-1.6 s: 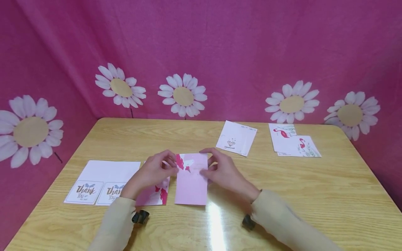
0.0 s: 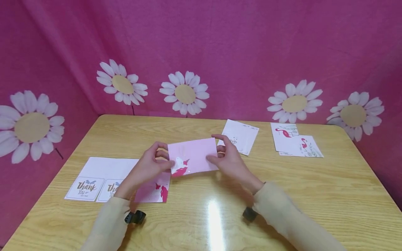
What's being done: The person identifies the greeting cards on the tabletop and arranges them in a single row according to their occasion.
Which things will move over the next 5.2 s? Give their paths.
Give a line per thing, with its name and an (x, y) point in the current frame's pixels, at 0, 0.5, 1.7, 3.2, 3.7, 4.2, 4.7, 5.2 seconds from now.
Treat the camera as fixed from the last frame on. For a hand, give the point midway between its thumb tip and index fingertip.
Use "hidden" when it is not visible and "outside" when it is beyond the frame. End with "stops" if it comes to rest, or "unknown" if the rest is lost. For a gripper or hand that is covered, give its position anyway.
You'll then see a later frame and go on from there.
pink unicorn card: (193, 157) (189, 175) (186, 182) (189, 182) (197, 188) stops
left hand: (177, 156) (169, 175) (172, 176) (172, 176) (173, 167) (192, 146) (219, 137) (228, 132)
right hand: (211, 146) (200, 155) (191, 165) (191, 165) (192, 160) (217, 145) (241, 139) (244, 144)

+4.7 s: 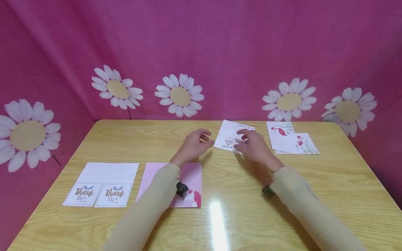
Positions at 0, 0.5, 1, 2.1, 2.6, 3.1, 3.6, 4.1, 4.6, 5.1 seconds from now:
white diamond card: (232, 136) (233, 136) (234, 131) (236, 147) (230, 165) (225, 178) (222, 182) stops
left hand: (215, 138) (224, 133) (226, 130) (223, 134) (217, 152) (206, 163) (202, 174) (211, 179) stops
right hand: (237, 138) (240, 143) (242, 138) (248, 133) (241, 150) (234, 161) (230, 165) (228, 171) stops

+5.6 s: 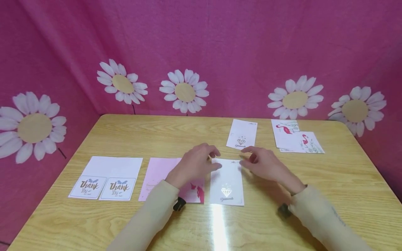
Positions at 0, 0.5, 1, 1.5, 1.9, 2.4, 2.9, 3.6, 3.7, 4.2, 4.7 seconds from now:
white diamond card: (242, 135) (242, 135) (242, 136) (243, 135) (252, 136) (262, 143) (267, 164) (264, 179) (263, 180) (258, 181) (258, 183)
left hand: (222, 160) (228, 134) (231, 133) (232, 133) (238, 137) (246, 139) (250, 158) (236, 179) stops
right hand: (241, 156) (255, 138) (252, 140) (255, 139) (263, 133) (275, 131) (278, 150) (272, 163) (272, 165) (266, 165) (265, 168)

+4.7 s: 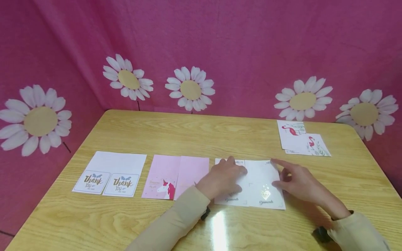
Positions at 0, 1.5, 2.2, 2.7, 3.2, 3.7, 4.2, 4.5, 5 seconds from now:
white flamingo card: (292, 130) (292, 130) (292, 130) (292, 135) (288, 137) (292, 136) (294, 150) (299, 154) (312, 156)
white flamingo card: (307, 144) (307, 144) (307, 144) (307, 147) (305, 149) (310, 142) (313, 137) stops
left hand: (243, 179) (249, 168) (267, 140) (275, 137) (281, 141) (277, 135) (285, 132) (294, 134) (291, 143)
right hand: (270, 169) (272, 166) (309, 135) (301, 142) (296, 144) (307, 137) (316, 131) (310, 145) (321, 149)

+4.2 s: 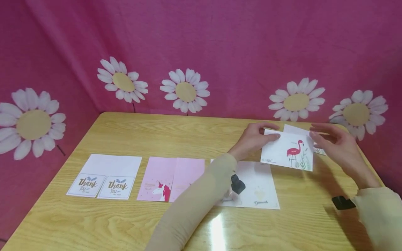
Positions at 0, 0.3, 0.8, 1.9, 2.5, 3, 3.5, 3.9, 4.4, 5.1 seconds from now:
white flamingo card: (288, 150) (293, 155) (305, 156) (305, 179) (302, 184) stops
left hand: (278, 132) (288, 134) (285, 144) (287, 160) (284, 167) (284, 166) (285, 166) (284, 166) (286, 156) (282, 138)
right hand: (309, 132) (303, 145) (314, 149) (306, 168) (301, 176) (301, 178) (304, 183) (303, 183) (309, 174) (312, 139)

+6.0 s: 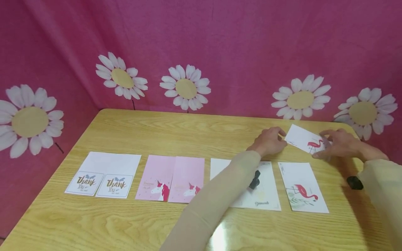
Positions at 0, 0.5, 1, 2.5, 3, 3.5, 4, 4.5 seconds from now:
white flamingo card: (302, 187) (302, 187) (302, 187) (302, 187) (302, 187) (302, 187) (302, 187) (303, 198)
white flamingo card: (307, 140) (308, 143) (322, 140) (343, 187) (341, 189) (338, 190) stops
left hand: (285, 138) (285, 137) (300, 129) (305, 186) (311, 184) stops
right hand: (315, 144) (313, 141) (331, 139) (344, 170) (341, 174) (339, 178) stops

